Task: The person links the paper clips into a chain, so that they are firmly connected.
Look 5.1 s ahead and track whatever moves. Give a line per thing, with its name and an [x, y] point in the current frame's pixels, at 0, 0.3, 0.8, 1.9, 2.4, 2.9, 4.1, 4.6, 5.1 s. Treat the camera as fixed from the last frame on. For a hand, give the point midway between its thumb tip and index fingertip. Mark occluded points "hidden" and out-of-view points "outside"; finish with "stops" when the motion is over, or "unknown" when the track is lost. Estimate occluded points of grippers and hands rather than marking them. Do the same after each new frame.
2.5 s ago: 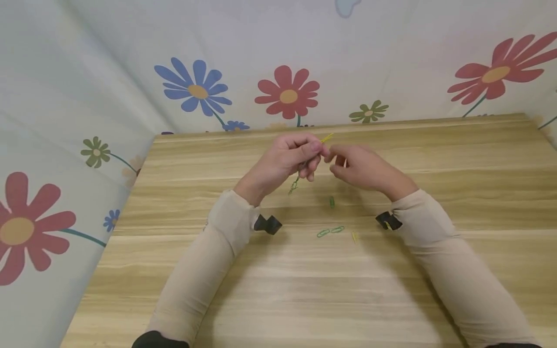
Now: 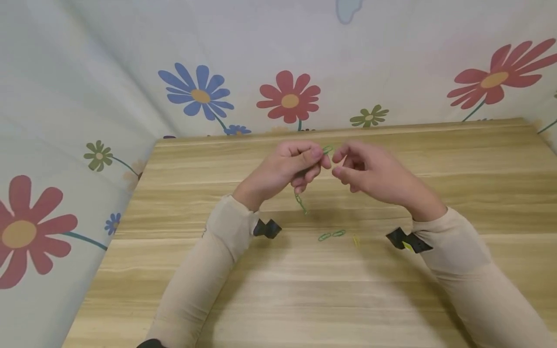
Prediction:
paper clip chain: [298, 191] [295, 187] [296, 187] [301, 190] [302, 188] [314, 197] [298, 181] [311, 194] [314, 197]
yellow paper clip: [355, 241] [355, 241] hidden [337, 160] [350, 151] [341, 154] [318, 133] [345, 161] [350, 164]
green paper clip: [339, 233] [339, 233] [339, 233] [339, 233] [339, 233] [339, 233] [336, 231] [352, 179] [355, 166]
left hand: [318, 162] [315, 160] [318, 158] [317, 160] [324, 164] [328, 163] [307, 144] [331, 167] [332, 171]
right hand: [326, 172] [346, 229] [346, 224] [335, 158] [345, 149] [340, 152] [336, 226] [350, 174] [353, 166]

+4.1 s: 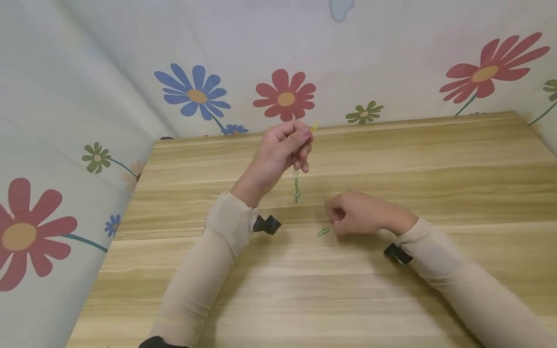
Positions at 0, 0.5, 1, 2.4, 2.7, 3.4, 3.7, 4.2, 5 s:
paper clip chain: [296, 177] [308, 189] [311, 192] [308, 175] [307, 176] [314, 189] [319, 191] stops
yellow paper clip: [314, 129] [340, 155] [345, 158] hidden hidden hidden hidden hidden hidden
green paper clip: [334, 225] [349, 173] [351, 160] [319, 129] [323, 134] [343, 155] [346, 158] [344, 160] [346, 163]
green paper clip: [324, 231] [324, 231] [324, 231] hidden hidden [354, 155] [354, 155] [349, 160] [348, 162]
left hand: [303, 140] [327, 162] [329, 166] [313, 143] [315, 147] [329, 160] [334, 161] stops
right hand: [333, 221] [346, 168] [349, 161] [317, 227] [324, 205] [356, 158] [356, 159] [348, 164] [339, 165]

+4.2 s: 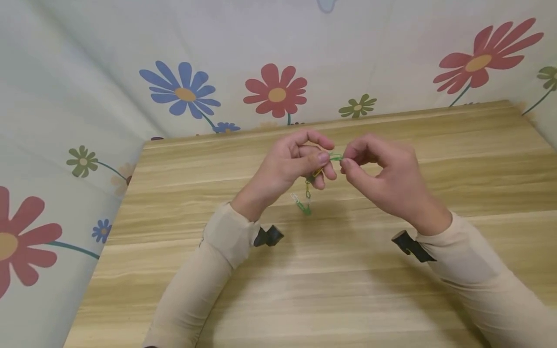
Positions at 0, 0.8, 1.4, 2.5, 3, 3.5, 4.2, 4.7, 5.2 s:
paper clip chain: [308, 189] [310, 190] [315, 164] [402, 119] [416, 123] [424, 123] [377, 173] [335, 195] [337, 199]
green paper clip: [333, 159] [335, 161] [347, 150] hidden hidden hidden hidden hidden hidden
green paper clip: [339, 158] [340, 160] [363, 143] [501, 73] [524, 73] [541, 69] hidden hidden hidden
left hand: [324, 155] [327, 154] [321, 160] [320, 173] [319, 168] [314, 173] [310, 153] [325, 148] [328, 154]
right hand: [339, 161] [330, 163] [359, 146] [493, 78] [520, 72] [536, 68] [399, 115] [334, 161] [342, 161]

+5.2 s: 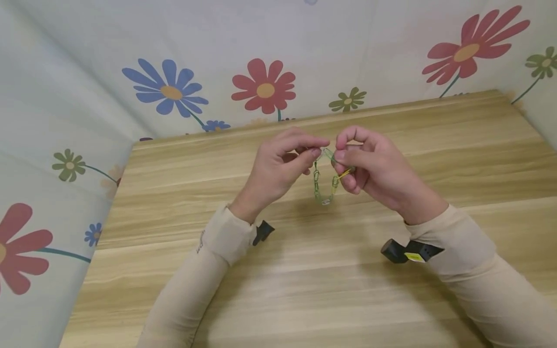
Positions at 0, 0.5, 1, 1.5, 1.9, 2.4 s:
paper clip chain: [326, 195] [329, 194] [324, 188] [313, 159] [301, 153] [301, 164]
left hand: [316, 149] [320, 154] [307, 159] [282, 145] [268, 146] [271, 161]
right hand: [330, 156] [340, 151] [331, 158] [335, 151] [326, 143] [327, 155]

